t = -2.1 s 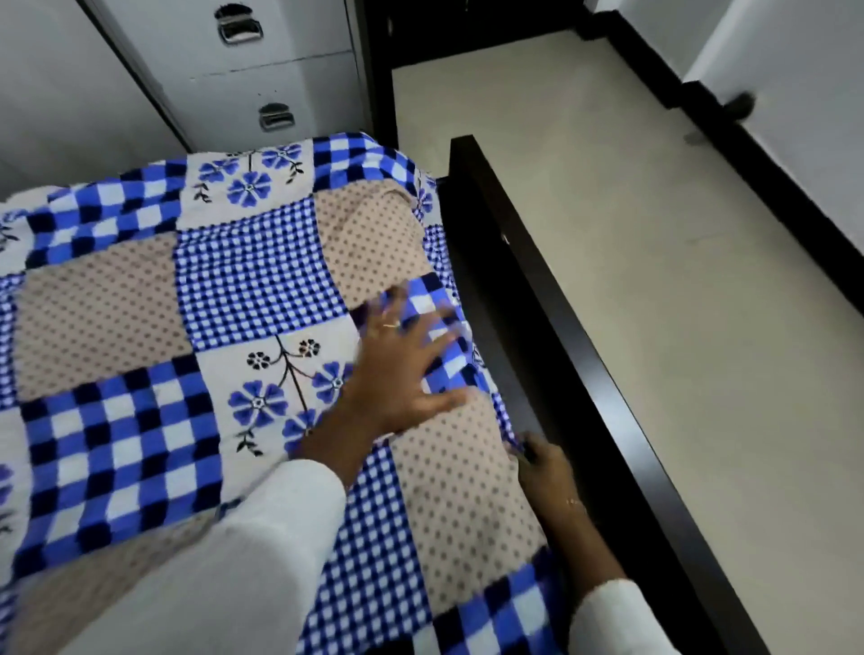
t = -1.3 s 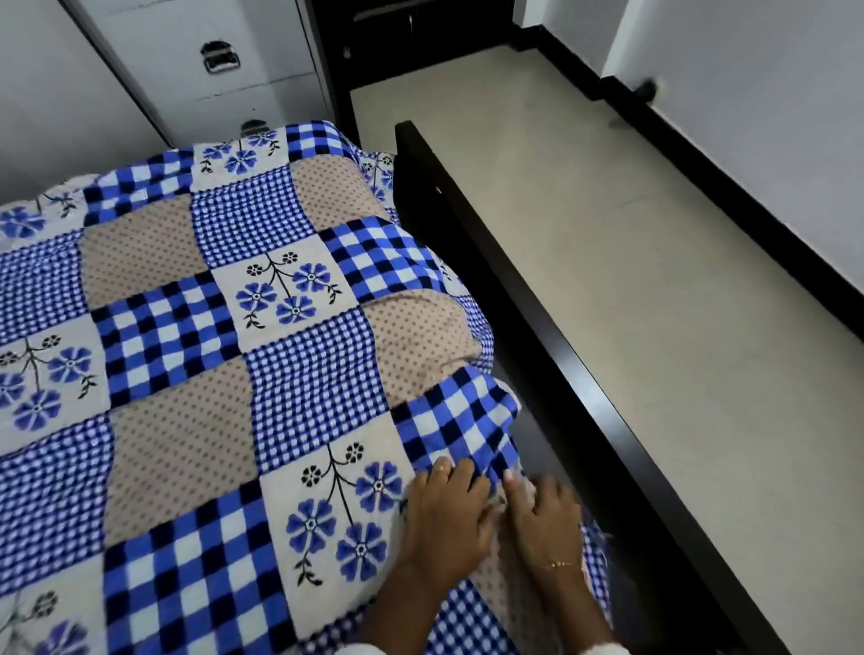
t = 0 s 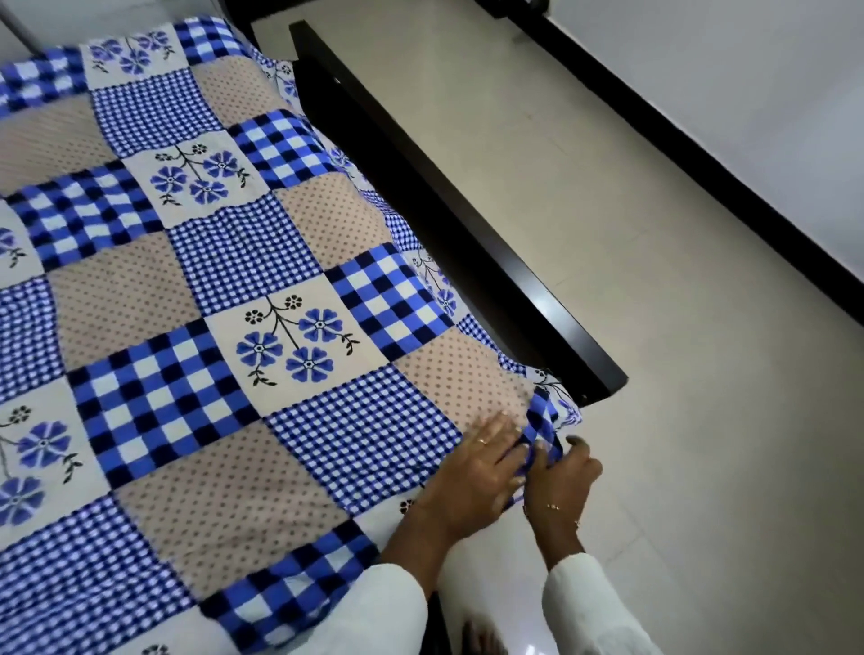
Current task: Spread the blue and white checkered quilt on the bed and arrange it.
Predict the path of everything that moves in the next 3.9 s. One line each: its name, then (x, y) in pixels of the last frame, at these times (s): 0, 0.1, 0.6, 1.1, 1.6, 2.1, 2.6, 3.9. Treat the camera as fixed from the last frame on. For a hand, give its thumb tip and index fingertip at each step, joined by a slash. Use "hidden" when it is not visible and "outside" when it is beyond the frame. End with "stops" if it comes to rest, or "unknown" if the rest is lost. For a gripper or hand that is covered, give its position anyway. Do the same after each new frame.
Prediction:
blue and white checkered quilt: (203, 338) (192, 348) outside stops
beige woven cushion: hidden hidden outside outside outside (227, 353) (314, 308) (314, 308)
left hand: (513, 472)/(517, 443) (493, 480)/(484, 438) (212, 588)/(215, 578) outside outside (248, 451)/(290, 401) (128, 486)/(88, 506) outside
right hand: (542, 441)/(566, 438) (530, 457)/(551, 465) (217, 565)/(219, 539) outside outside (329, 404)/(298, 389) (314, 381)/(353, 317) outside/(10, 144)

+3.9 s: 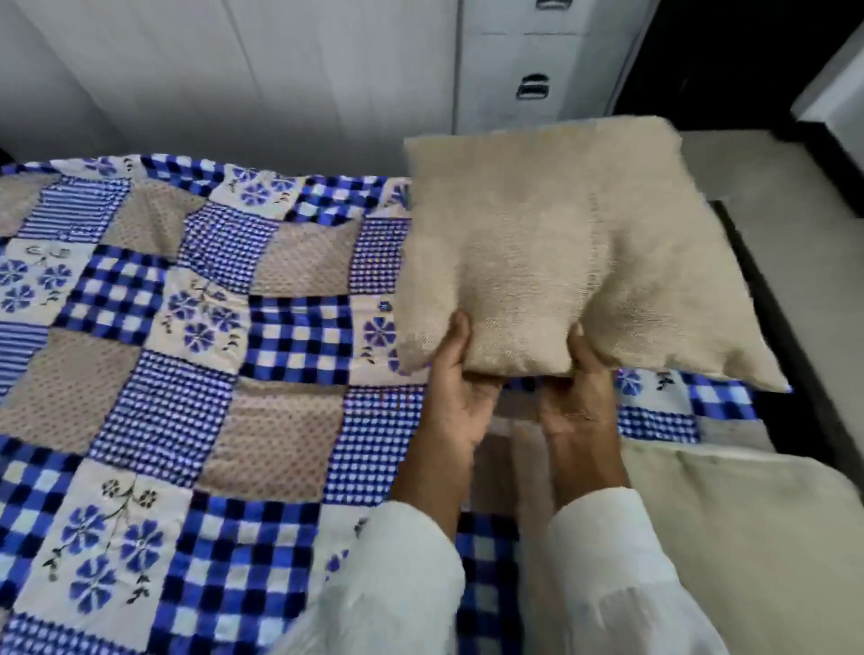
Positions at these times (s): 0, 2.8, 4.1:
blue and white checkered quilt: (229, 378) outside outside
left hand: (474, 309)/(486, 299) outside outside
right hand: (563, 325)/(547, 314) outside outside

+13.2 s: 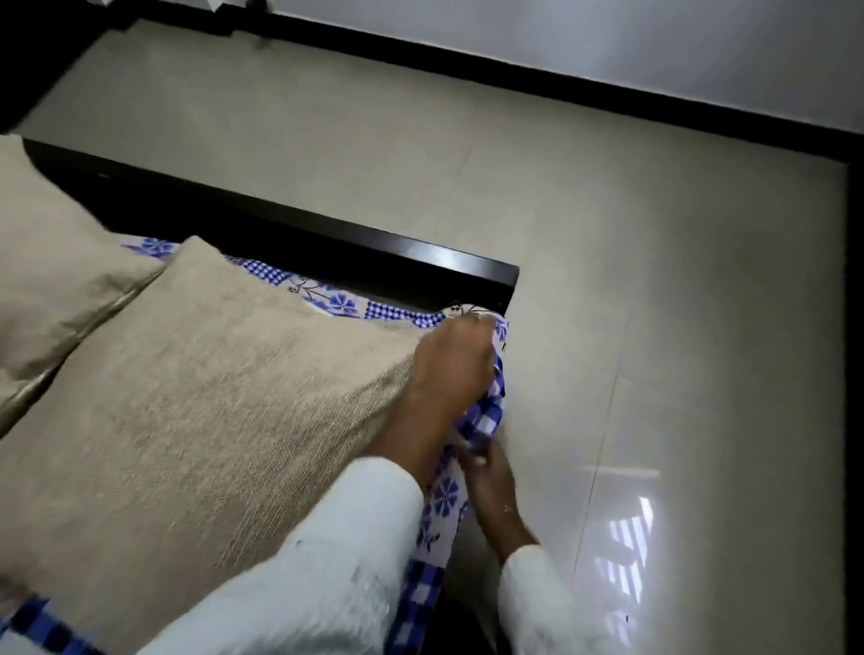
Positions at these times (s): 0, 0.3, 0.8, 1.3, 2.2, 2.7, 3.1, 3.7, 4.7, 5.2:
blue and white checkered quilt: (439, 513) (328, 294) (305, 313) (277, 321) (220, 296) (279, 308) (295, 330) (292, 310) (141, 202) (141, 202)
left hand: (479, 335)/(489, 323) (453, 315)/(459, 309) (440, 347)/(438, 336) (434, 342)/(418, 355) (338, 311)/(316, 313) (434, 322)/(436, 332) (457, 355)/(449, 370) (446, 307)/(445, 312) (247, 201)/(249, 194) (85, 190)/(94, 204)
right hand: (451, 441)/(458, 432) (452, 351)/(444, 366) (443, 343)/(441, 350) (426, 326)/(423, 357) (349, 313)/(360, 342) (456, 338)/(448, 339) (444, 336)/(438, 377) (454, 299)/(449, 318) (297, 94)/(286, 125) (36, 130)/(35, 134)

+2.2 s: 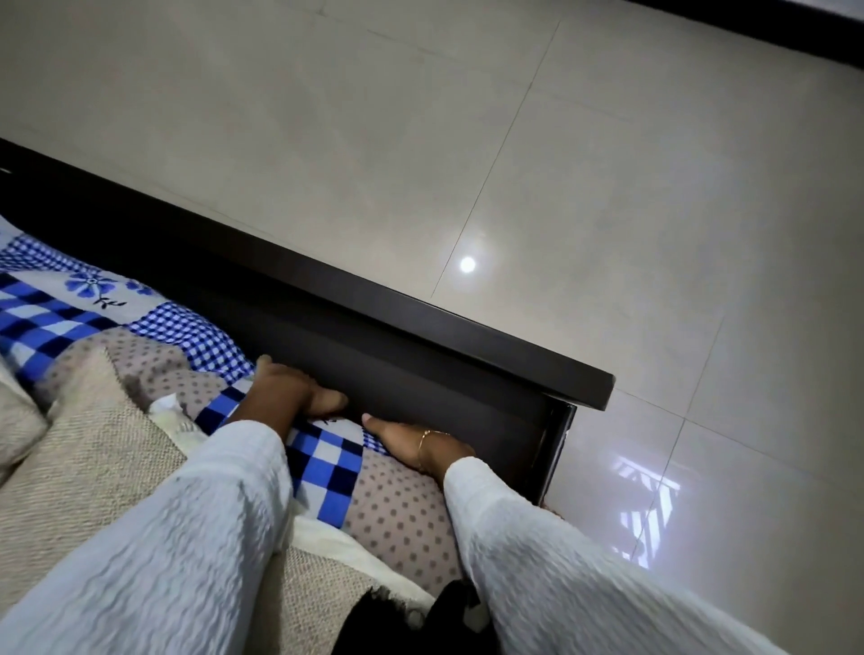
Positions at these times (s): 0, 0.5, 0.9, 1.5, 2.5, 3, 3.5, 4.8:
blue and white checkered quilt: (182, 365) (257, 412) (283, 428) (273, 426) (19, 277) (19, 277) outside outside
left hand: (343, 394)/(314, 380) (476, 447)/(478, 453) (505, 484)/(490, 489) (496, 424)/(493, 425) (196, 257)/(201, 241) outside outside outside
right hand: (356, 409)/(373, 425) (504, 456)/(494, 467) (489, 458)/(474, 486) (510, 420)/(497, 430) (262, 73)/(245, 139) outside outside outside

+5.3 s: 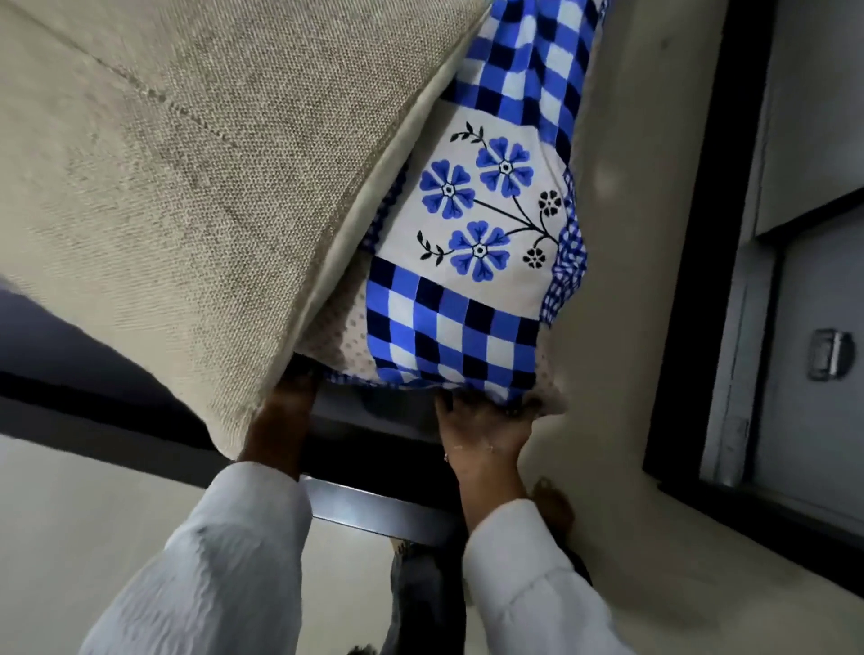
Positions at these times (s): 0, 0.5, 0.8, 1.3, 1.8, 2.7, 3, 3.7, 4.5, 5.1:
blue and white checkered quilt: (498, 141) (479, 211) (477, 196) (461, 207) (464, 177) outside outside outside outside outside

